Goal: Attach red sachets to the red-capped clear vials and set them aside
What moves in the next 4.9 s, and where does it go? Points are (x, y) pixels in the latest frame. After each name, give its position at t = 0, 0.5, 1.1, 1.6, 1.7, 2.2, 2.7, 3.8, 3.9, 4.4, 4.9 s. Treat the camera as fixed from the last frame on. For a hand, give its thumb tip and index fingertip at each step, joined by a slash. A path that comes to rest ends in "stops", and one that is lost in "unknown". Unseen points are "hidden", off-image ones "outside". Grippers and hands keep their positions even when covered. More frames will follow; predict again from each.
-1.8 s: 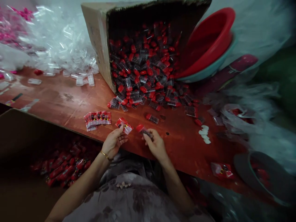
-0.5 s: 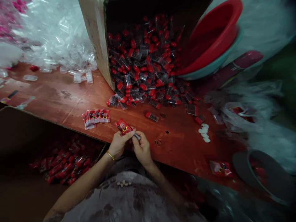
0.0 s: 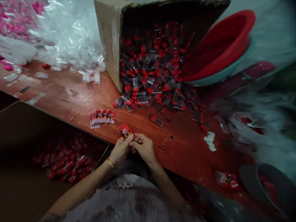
red printed sachet: (112, 117) (112, 117) (115, 115) (135, 123) (133, 125) (135, 123) (138, 120) (130, 127) (131, 127) (136, 132) (138, 131)
red-capped clear vial: (157, 121) (153, 124) (150, 130) (153, 128) (153, 128) (153, 128) (153, 128) (149, 129) (150, 132) (145, 143) (145, 140)
red printed sachet: hidden hidden hidden hidden hidden (126, 125) (129, 124) hidden hidden hidden (129, 133)
left hand: (133, 134)/(138, 136) (59, 139)/(67, 135) (116, 119)/(118, 115) (134, 126)/(133, 126) (135, 128)/(133, 127) (137, 126)/(135, 124) (131, 125)/(130, 127) (133, 126)/(126, 132) (134, 126)/(126, 132) (139, 132)/(132, 136) (143, 137)/(139, 136)
right hand: (128, 141)/(132, 143) (153, 128)/(149, 120) (146, 133)/(144, 127) (137, 125)/(137, 133) (137, 127)/(138, 136) (139, 125)/(139, 133) (142, 124)/(139, 130) (150, 132)/(150, 127) (152, 135)/(149, 130) (150, 142)/(145, 141) (149, 142)/(144, 139)

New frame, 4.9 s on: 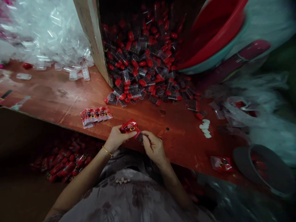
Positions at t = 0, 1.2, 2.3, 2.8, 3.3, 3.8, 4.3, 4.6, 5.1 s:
red printed sachet: (131, 127) (132, 124) (128, 119) (119, 127) hidden hidden hidden hidden hidden
red-capped clear vial: (139, 135) (138, 131) (134, 128) (126, 129) hidden hidden hidden hidden hidden
red printed sachet: (123, 130) (124, 129) (119, 127) (119, 127) (118, 128) (118, 129) (133, 126) (133, 123) (125, 124)
red-capped clear vial: (155, 101) (155, 101) (155, 101) (155, 101) (154, 102) (147, 114) stops
left hand: (137, 133)/(134, 132) (135, 130)/(134, 129) (130, 125)/(130, 131) (126, 128)/(126, 130) unknown
right hand: (144, 137)/(139, 134) (141, 134)/(138, 130) (136, 133)/(134, 131) (126, 133)/(128, 133) (152, 106)/(153, 99) (141, 129)/(139, 123) (141, 126)/(134, 133) (136, 129)/(133, 130) (139, 117)/(139, 115)

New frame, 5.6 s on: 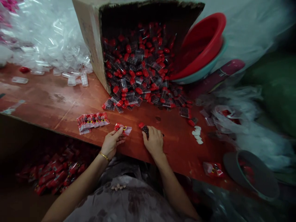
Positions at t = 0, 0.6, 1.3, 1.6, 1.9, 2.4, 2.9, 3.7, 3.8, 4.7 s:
red printed sachet: (123, 129) (126, 132) (128, 128) (126, 130) (127, 129) (127, 130) (114, 129) hidden hidden hidden
red-capped clear vial: (145, 129) (140, 144) (136, 139) (134, 138) (133, 135) (131, 135) (120, 132) hidden hidden hidden
left hand: (124, 128)/(123, 131) (128, 131)/(128, 132) (134, 137)/(131, 132) (133, 137)/(131, 133) (133, 134)/(132, 133) (136, 135)/(134, 138) (122, 133)/(123, 134) (95, 125)/(95, 119) (103, 121)/(104, 116) (119, 132)/(118, 129)
right hand: (144, 132)/(147, 127) (145, 142)/(141, 145) (142, 136)/(137, 140) (140, 137)/(135, 138) (138, 135)/(133, 137) (137, 134)/(132, 137) (125, 131)/(126, 133) (132, 119)/(132, 110) (136, 122)/(137, 113) (122, 128)/(120, 132)

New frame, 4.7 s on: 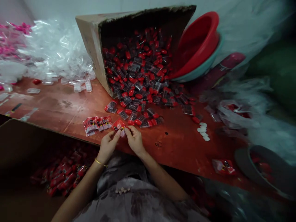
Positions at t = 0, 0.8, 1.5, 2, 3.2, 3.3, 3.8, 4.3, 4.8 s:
red printed sachet: (119, 127) (122, 129) (125, 132) (125, 134) (124, 132) (124, 133) (120, 129) (112, 136) (102, 145)
red-capped clear vial: hidden (139, 117) (136, 147) (136, 150) (137, 140) (136, 140) (129, 135) (117, 139) (106, 148)
left hand: (122, 131)/(122, 130) (121, 126)/(122, 128) (126, 132)/(127, 133) (126, 131)/(127, 135) (131, 138)/(129, 134) (131, 137)/(130, 135) (128, 135)/(131, 134) (119, 140)/(125, 142) (105, 149)/(110, 151)
right hand: (126, 128)/(124, 132) (142, 118)/(137, 115) (137, 149)/(135, 151) (137, 153)/(136, 155) (135, 142)/(134, 145) (134, 141)/(134, 146) (133, 140)/(132, 142) (119, 143)/(123, 135) (115, 148)/(115, 137)

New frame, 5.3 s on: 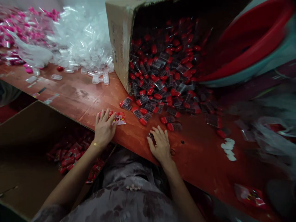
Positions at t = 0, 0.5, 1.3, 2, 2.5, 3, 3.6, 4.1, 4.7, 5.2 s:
red printed sachet: hidden (120, 116) (137, 131) (140, 128) (143, 131) (144, 132) (141, 129) (135, 128) stops
red-capped clear vial: (152, 137) (154, 139) (160, 134) (160, 139) (158, 150) (156, 144) (153, 141) (143, 138) (144, 139) (143, 136)
left hand: (117, 124)/(117, 118) (126, 119)/(127, 114) (140, 135)/(138, 135) (141, 128)/(141, 131) (145, 131)/(143, 134) (149, 137)/(145, 137) (150, 136)/(149, 135) (143, 133)/(144, 134) (145, 133)/(146, 132) (143, 134)/(148, 134)
right hand: (148, 138)/(148, 132) (148, 138)/(147, 131) (140, 134)/(137, 141) (157, 142)/(163, 135) (157, 153)/(156, 149) (155, 146)/(153, 143) (149, 142)/(148, 141) (147, 144)/(144, 145) (146, 144)/(144, 147) (148, 142)/(144, 144)

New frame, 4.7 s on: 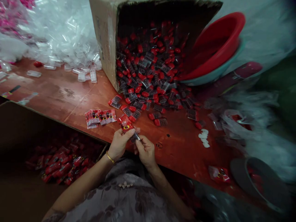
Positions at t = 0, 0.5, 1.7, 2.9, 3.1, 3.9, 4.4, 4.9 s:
red-capped clear vial: (160, 121) (160, 121) (142, 122) (144, 124) (144, 124) (144, 124) hidden hidden
left hand: (135, 129)/(135, 128) (132, 130)/(137, 130) (105, 120)/(105, 114) (128, 128)/(126, 127) (128, 127)/(125, 129) (128, 123)/(126, 127) (125, 123)/(122, 127) (122, 124)/(123, 124)
right hand: (136, 139)/(134, 143) (137, 137)/(134, 140) (140, 126)/(144, 119) (128, 128)/(127, 135) (131, 128)/(127, 133) (148, 133)/(145, 129) (126, 160)/(122, 152) (135, 162)/(133, 160)

